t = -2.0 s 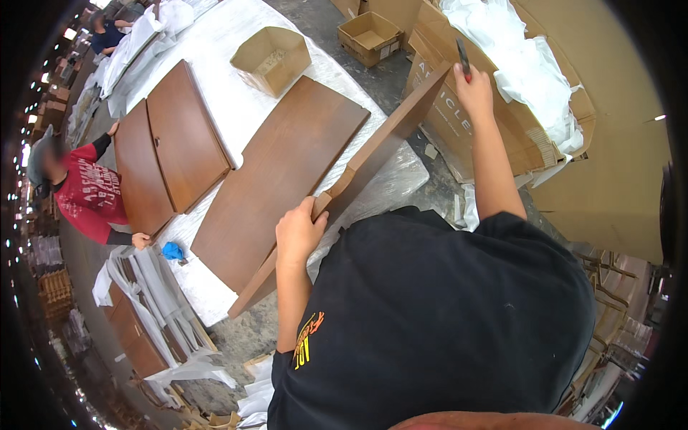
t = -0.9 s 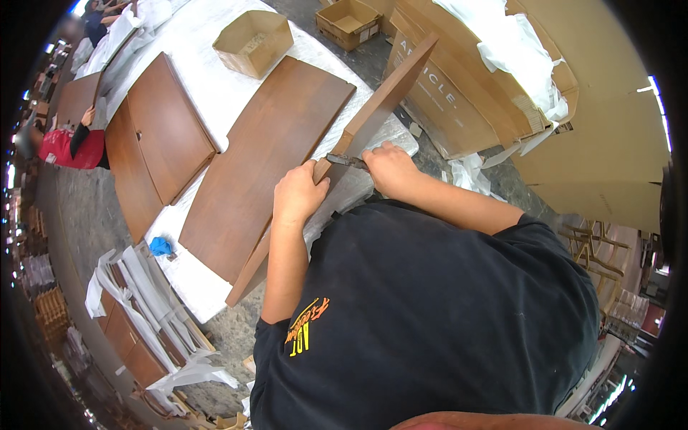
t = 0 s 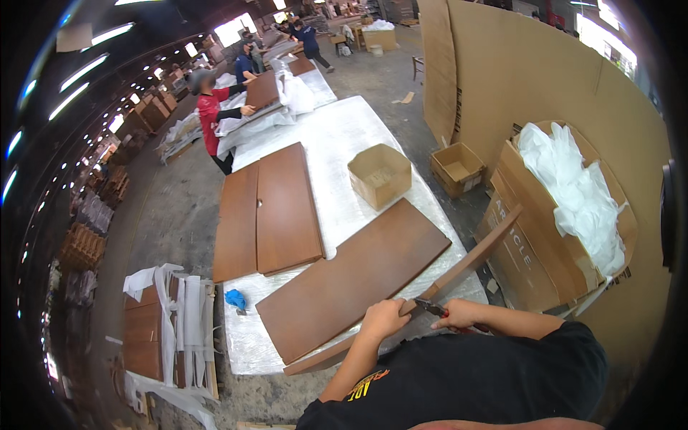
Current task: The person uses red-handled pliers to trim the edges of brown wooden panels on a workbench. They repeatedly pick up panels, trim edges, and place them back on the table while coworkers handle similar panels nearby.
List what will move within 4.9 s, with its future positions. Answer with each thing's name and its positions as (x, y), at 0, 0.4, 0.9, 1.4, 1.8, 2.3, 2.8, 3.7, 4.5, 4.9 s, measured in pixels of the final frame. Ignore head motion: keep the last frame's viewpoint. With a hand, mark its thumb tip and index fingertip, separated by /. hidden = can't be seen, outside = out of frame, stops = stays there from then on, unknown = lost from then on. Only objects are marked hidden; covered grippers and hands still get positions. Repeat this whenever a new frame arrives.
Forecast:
red-handled pliers: (435, 310) (438, 309) (460, 285) (392, 184) (368, 184) (389, 170) (453, 174) (459, 318) (449, 319) (447, 323)
brown notched wooden panel: (417, 306) (415, 307) (424, 298) (412, 308) (421, 306) (427, 291) (422, 292) (417, 302) (426, 300) (424, 300)
left hand: (409, 317)/(402, 309) (406, 315)/(401, 307) (411, 313)/(399, 310) (409, 308)/(404, 310) (413, 308)/(404, 311) (421, 296)/(411, 297) (423, 288)/(420, 286) (410, 303)/(411, 294) (418, 308)/(416, 303) (420, 306)/(417, 302)
right hand: (431, 329)/(451, 328) (431, 326)/(447, 327) (446, 293)/(458, 302) (378, 176)/(385, 188) (363, 181)/(361, 188) (380, 164)/(379, 174) (442, 158)/(440, 173) (450, 319)/(452, 324) (442, 310)/(448, 330) (437, 310)/(445, 330)

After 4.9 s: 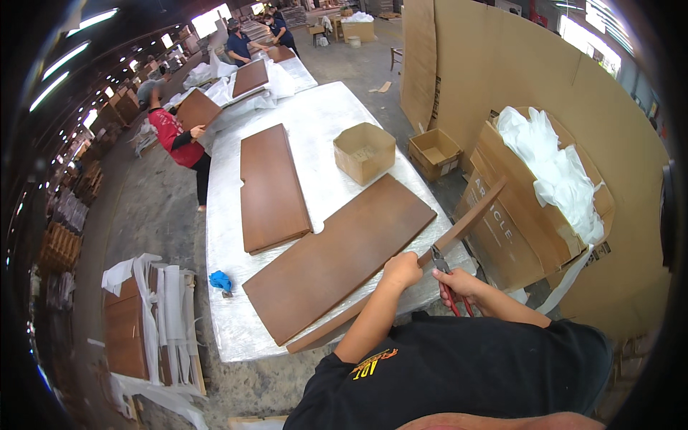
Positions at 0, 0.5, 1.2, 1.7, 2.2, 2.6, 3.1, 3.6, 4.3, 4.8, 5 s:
red-handled pliers: (447, 279) (443, 275) (367, 158) (463, 132) (450, 297) (435, 289) (442, 284) stops
brown notched wooden panel: (419, 263) (419, 265) (409, 269) (393, 248) (386, 254) (379, 248) (361, 258) (352, 258) (348, 271) (350, 288) (351, 289)
left hand: (416, 269)/(412, 266) (420, 271)/(412, 269) (426, 258)/(410, 261) (370, 224)/(366, 236) (353, 229)/(347, 238) (340, 231)/(332, 229) (291, 315)/(268, 330) (270, 319)/(264, 335) (285, 345)/(278, 360) (301, 392)/(303, 399) (301, 392)/(304, 397)
right hand: (434, 271)/(443, 291) (446, 266)/(450, 291) (360, 146)/(359, 155) (460, 129)/(462, 142) (451, 301)/(456, 297) (440, 280)/(440, 270) (427, 204)/(439, 202) (408, 205)/(422, 207) (407, 204)/(421, 205) (402, 211)/(411, 209) (403, 213)/(410, 211)

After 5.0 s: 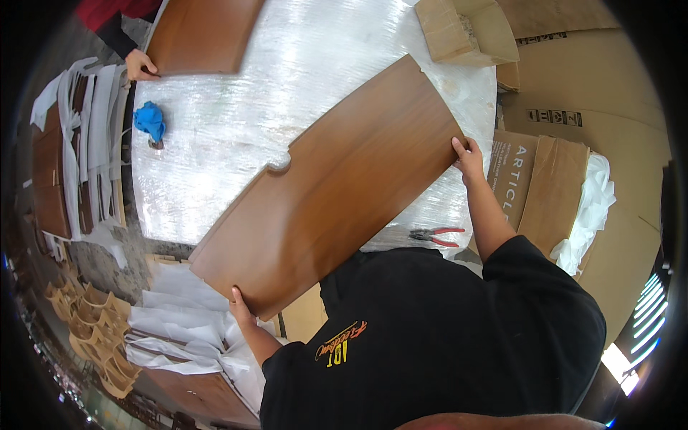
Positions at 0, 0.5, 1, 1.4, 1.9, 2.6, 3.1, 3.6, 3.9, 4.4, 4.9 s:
brown notched wooden panel: (335, 191) (332, 192) (316, 150) (297, 90) (296, 20) outside outside outside hidden hidden hidden
left hand: (234, 287)/(234, 284) (229, 281)/(236, 285) (255, 290)/(265, 284) (249, 233)/(265, 235) (272, 128)/(275, 136) (275, 46)/(281, 59) (369, 234)/(368, 226) (370, 280)/(362, 274) (423, 302)/(418, 297) (428, 288)/(426, 282) (425, 299)/(423, 292)
right hand: (453, 140)/(456, 138) (454, 134)/(456, 134) (410, 69)/(426, 66) (351, 103)/(358, 98) (344, 13)/(355, 6) outside (420, 252)/(409, 263) (343, 316)/(336, 314) (358, 333)/(353, 328) (324, 324)/(324, 318) (314, 341)/(315, 336)

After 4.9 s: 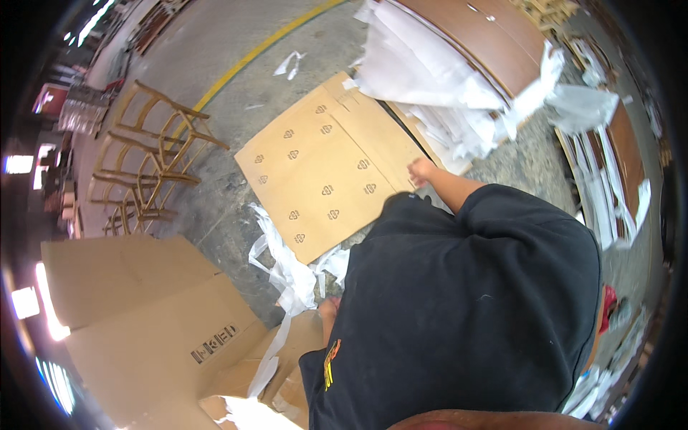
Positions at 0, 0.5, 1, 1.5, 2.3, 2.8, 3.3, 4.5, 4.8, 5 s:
flat cardboard sheet with recycling marks: (323, 167) (323, 167) (323, 167) (323, 167) (323, 167) (323, 167) (323, 167) (330, 190) (335, 212) (328, 226)
left hand: (329, 293)/(331, 293) (349, 243)/(352, 242) (340, 262)/(342, 262) (338, 254)/(340, 255) (379, 219)/(382, 225) (383, 195)/(387, 199) (377, 220)/(380, 222) (371, 226)/(371, 230) (391, 235)/(392, 238) (375, 245)/(377, 247)
right hand: (408, 167)/(409, 173) (420, 154)/(420, 160) (481, 216)/(480, 223) (484, 198)/(482, 205) (459, 111)/(457, 119) (448, 116)/(450, 123) (428, 117)/(432, 122) (350, 120)/(352, 124) (349, 130)/(352, 132) (325, 147)/(327, 147)

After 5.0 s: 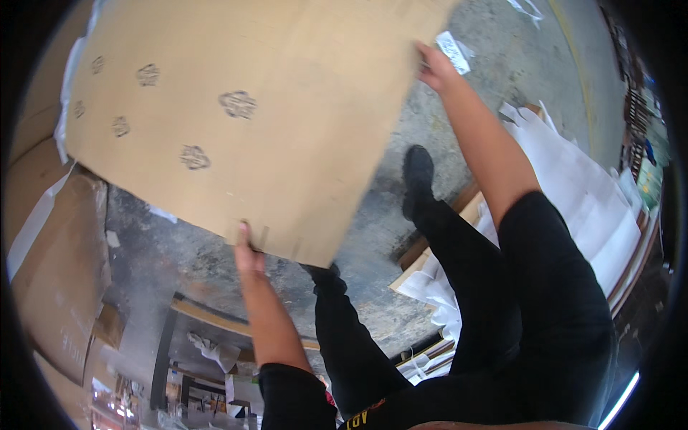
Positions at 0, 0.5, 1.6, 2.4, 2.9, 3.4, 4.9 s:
brown notched wooden panel: (589, 307) (589, 307) (589, 307) (590, 319) (599, 327) (604, 337) (604, 337)
flat cardboard sheet with recycling marks: (237, 97) (46, 140) stops
left hand: (243, 223)/(242, 216) (196, 214)/(199, 215) (564, 263)/(555, 263) (641, 219)/(641, 194) (642, 222)/(645, 205) (615, 282)/(621, 275) (630, 263)/(631, 259)
right hand: (416, 46)/(412, 47) (456, 194)/(456, 203) (518, 381)/(506, 380) (501, 387)/(487, 389) (511, 388)/(500, 391) (569, 328)/(569, 323) (518, 388)/(512, 388)

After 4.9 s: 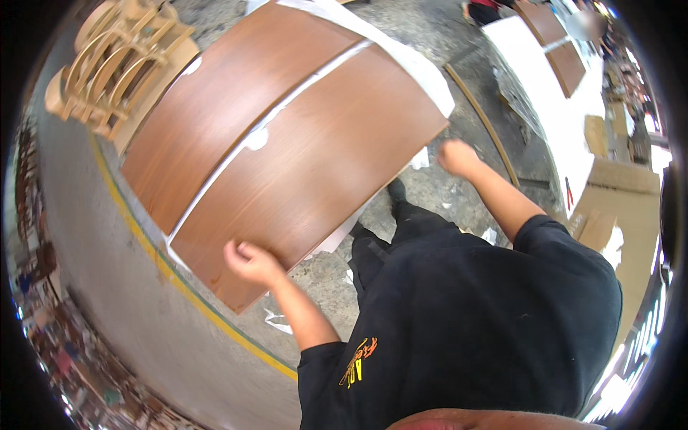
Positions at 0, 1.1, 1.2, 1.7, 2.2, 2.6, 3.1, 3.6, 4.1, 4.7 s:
red-handled pliers: (569, 192) (569, 192) (569, 192) (569, 192) (569, 192) (569, 192) (569, 192) (567, 189) (566, 194) (591, 178)
brown notched wooden panel: (306, 172) (316, 208) (324, 208) (427, 188) (571, 188) (588, 154) (597, 139) stops
left hand: (243, 247)/(232, 245) (201, 310)/(214, 310) (208, 320)/(222, 317) (254, 243)/(255, 226) (475, 75)/(440, 57) (518, 38)/(521, 53) (558, 45)/(552, 43) (588, 129)/(587, 119) stops
right hand: (441, 162)/(443, 158) (415, 92)/(427, 95) (416, 93)/(427, 101) (512, 123)/(498, 123) (573, 218)/(571, 210) (592, 216)/(591, 213) (596, 196)/(592, 189) (565, 194)/(568, 194) (558, 203)/(562, 201) (582, 177)/(579, 183)

